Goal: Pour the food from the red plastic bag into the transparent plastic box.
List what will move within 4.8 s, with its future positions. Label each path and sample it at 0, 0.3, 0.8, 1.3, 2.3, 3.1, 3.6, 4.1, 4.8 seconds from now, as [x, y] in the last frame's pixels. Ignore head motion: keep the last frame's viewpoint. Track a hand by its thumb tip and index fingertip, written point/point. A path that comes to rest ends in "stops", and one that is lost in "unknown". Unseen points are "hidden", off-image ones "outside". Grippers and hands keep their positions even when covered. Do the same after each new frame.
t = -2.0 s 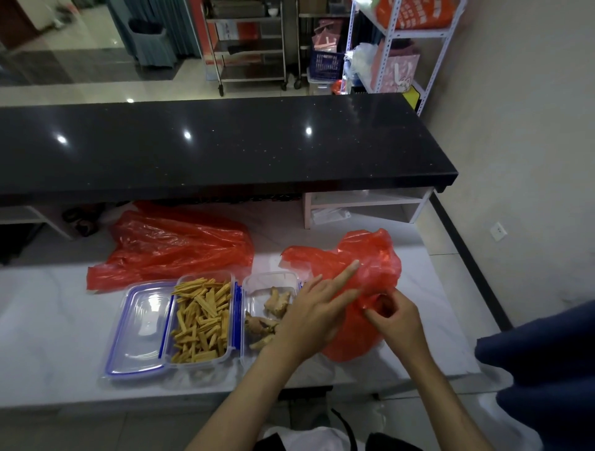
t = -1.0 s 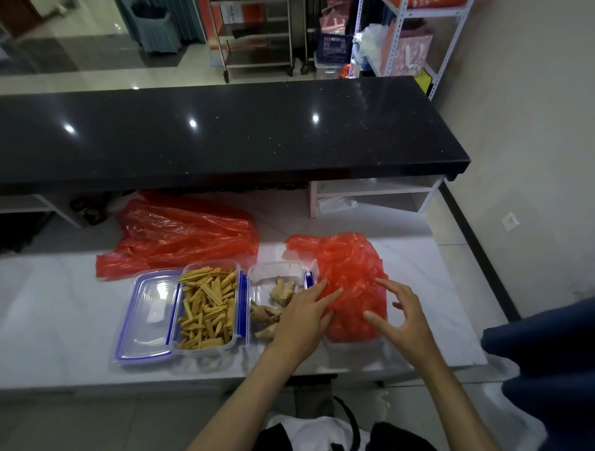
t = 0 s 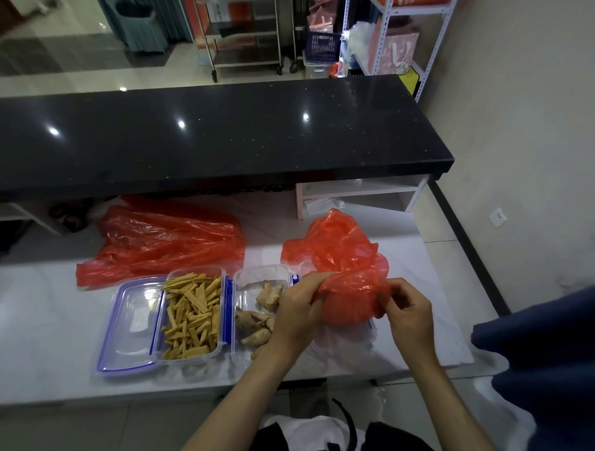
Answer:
red plastic bag: [342, 266] [346, 276] [349, 275] [347, 265] [343, 272] [350, 271] [352, 271] [362, 271] [341, 266]
peeled garlic cloves: hidden hidden hidden hidden hidden [310, 281] [311, 284] [312, 282] [329, 334]
left hand: [319, 285]/[333, 273] [310, 295]/[323, 274] [323, 317]/[329, 292] [313, 296]/[326, 274] [316, 283]/[327, 281] [327, 312]/[338, 315] [338, 316]/[323, 294] [307, 307]/[320, 301] [314, 295]/[285, 248]
right hand: [376, 289]/[374, 290] [351, 323]/[358, 292] [374, 293]/[362, 293] [374, 282]/[361, 280] [371, 294]/[364, 292] [373, 298]/[365, 296] [349, 308]/[356, 291] [375, 291]/[372, 303] [354, 275]/[387, 245]

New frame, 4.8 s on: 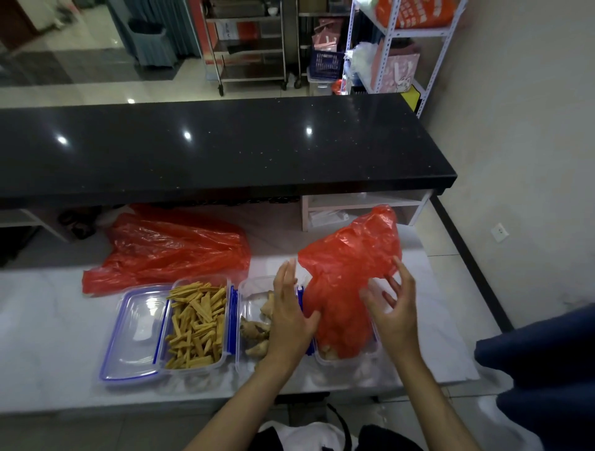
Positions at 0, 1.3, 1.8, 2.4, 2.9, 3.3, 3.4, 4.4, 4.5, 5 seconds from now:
peeled garlic cloves: [335, 346] [335, 346] [340, 349] [342, 349] [342, 351] [339, 346] [338, 341] [339, 326] stops
left hand: [320, 306]/[292, 259] [330, 312]/[335, 305] [336, 341]/[337, 308] [318, 317]/[327, 305] [328, 313]/[329, 304] [321, 312]/[325, 297] [320, 309]/[324, 296] [326, 314]/[333, 304] [325, 311]/[332, 302] [319, 311]/[328, 300]
right hand: [361, 287]/[392, 258] [366, 314]/[363, 320] [367, 311]/[364, 313] [365, 320]/[362, 313] [362, 318]/[366, 308] [337, 339]/[358, 294] [343, 330]/[362, 293] [357, 313]/[367, 292] [358, 314]/[365, 296] [361, 316]/[365, 309]

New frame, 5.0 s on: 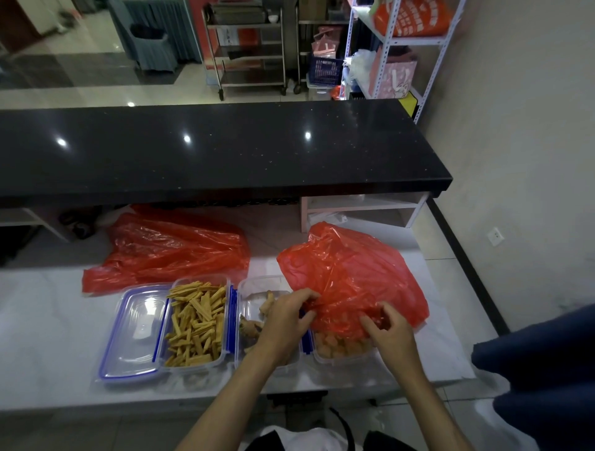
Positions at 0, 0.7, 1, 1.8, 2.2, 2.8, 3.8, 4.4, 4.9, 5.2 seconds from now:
red plastic bag: [351, 277] [328, 258] [312, 243] [216, 241] [174, 238] [112, 235] [55, 248] [79, 252] [69, 258] [80, 271]
left hand: [318, 309]/[326, 299] [300, 278]/[307, 266] [274, 259]/[276, 243] [191, 240]/[187, 238] [182, 236]/[174, 220] [110, 238]/[116, 226] outside outside/[10, 230] outside/[3, 245] outside
right hand: [358, 314]/[363, 308] [388, 293]/[401, 277] [382, 273]/[393, 262] [274, 239]/[270, 236] [186, 249]/[192, 243] [124, 233]/[123, 216] [159, 268]/[147, 261] [164, 230]/[160, 232] [98, 269]/[140, 248] [169, 253]/[187, 240]

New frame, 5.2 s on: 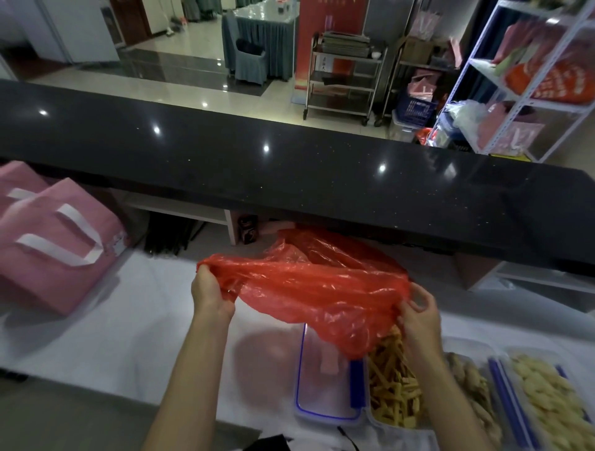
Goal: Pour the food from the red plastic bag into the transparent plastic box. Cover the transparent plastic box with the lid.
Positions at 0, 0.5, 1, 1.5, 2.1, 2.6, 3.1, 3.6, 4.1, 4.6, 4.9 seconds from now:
red plastic bag: [316, 296] [339, 299] [346, 288] [340, 272] [331, 290] [339, 278] stops
left hand: [216, 265]/[226, 258] [239, 276]/[245, 268] [247, 261]/[244, 249] [272, 243]/[269, 244] [263, 272]/[260, 274] [275, 269]/[258, 261] [335, 329]/[338, 321] [402, 355]/[395, 323] [415, 368]/[410, 332] [419, 379]/[410, 335] [365, 347]/[361, 317]
right hand: [394, 296]/[406, 285] [430, 299]/[423, 297] [434, 290]/[429, 291] [393, 271]/[403, 273] [378, 293]/[393, 309] [408, 291]/[412, 280] [420, 357]/[416, 339] [424, 388]/[419, 375] [434, 394]/[431, 380] [431, 390]/[425, 379] [415, 396]/[411, 388]

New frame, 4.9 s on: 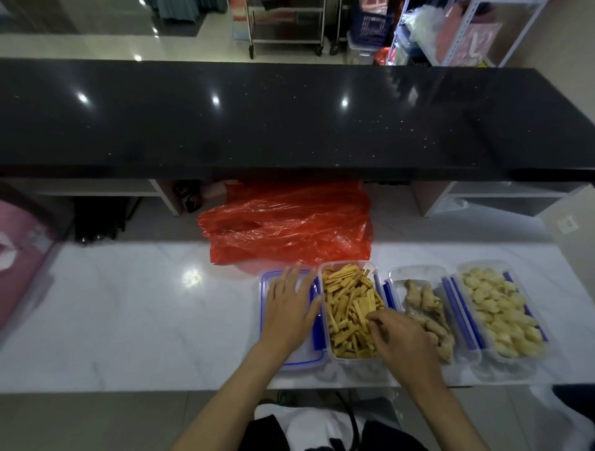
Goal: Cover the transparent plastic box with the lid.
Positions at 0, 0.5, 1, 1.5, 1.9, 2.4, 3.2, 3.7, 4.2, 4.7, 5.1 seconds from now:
clear lid with blue rim: [290, 319] [291, 316] [279, 316] [265, 312] [271, 312] [330, 316] [358, 304] [354, 305] [338, 316] [337, 322] [337, 322]
clear box of yellow sticks: [353, 311] [353, 311] [353, 311] [353, 311] [353, 311] [353, 311] [353, 311] [356, 317] [339, 324] [337, 329] [337, 329]
left hand: [319, 294]/[313, 265] [263, 307]/[252, 288] [248, 306]/[246, 298] [228, 298]/[231, 300] [261, 290]/[253, 291] [304, 283]/[304, 285] [331, 279]/[324, 279] [327, 282]/[323, 293] [315, 290]/[302, 295] [314, 300]/[300, 302] [314, 297]/[295, 283]
right hand: [370, 329]/[365, 323] [345, 324]/[341, 317] [325, 327]/[319, 321] [299, 333]/[290, 326] [264, 313]/[268, 285] [343, 311]/[351, 281] [385, 290]/[387, 278] [379, 289]/[381, 296] [366, 303]/[369, 296] [363, 314]/[368, 296] [362, 315]/[367, 295]

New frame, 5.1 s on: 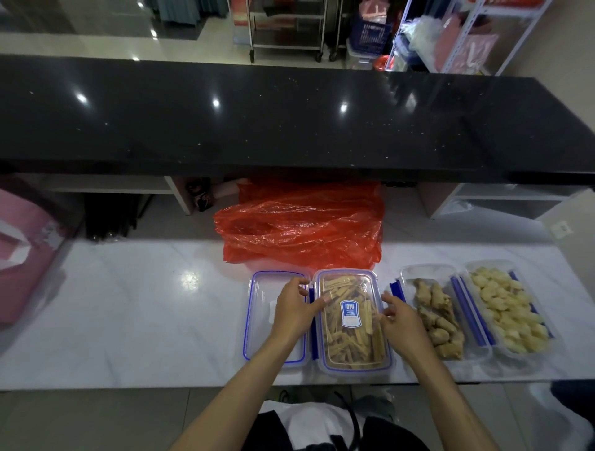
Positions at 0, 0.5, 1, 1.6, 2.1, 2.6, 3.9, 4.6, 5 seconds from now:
left hand: [330, 294]/[309, 281] [331, 295]/[317, 275] [332, 297]/[315, 282] [329, 298]/[308, 290] [328, 298]/[309, 302] [328, 297]/[310, 302] [329, 309]/[314, 301] [410, 313]/[411, 304] [433, 303]/[429, 300]
right hand: [376, 312]/[380, 293] [375, 313]/[378, 293] [375, 313]/[379, 295] [377, 311]/[383, 292] [377, 314]/[381, 305] [382, 316]/[378, 316] [381, 323]/[379, 305] [429, 314]/[431, 303] [453, 303]/[448, 298]

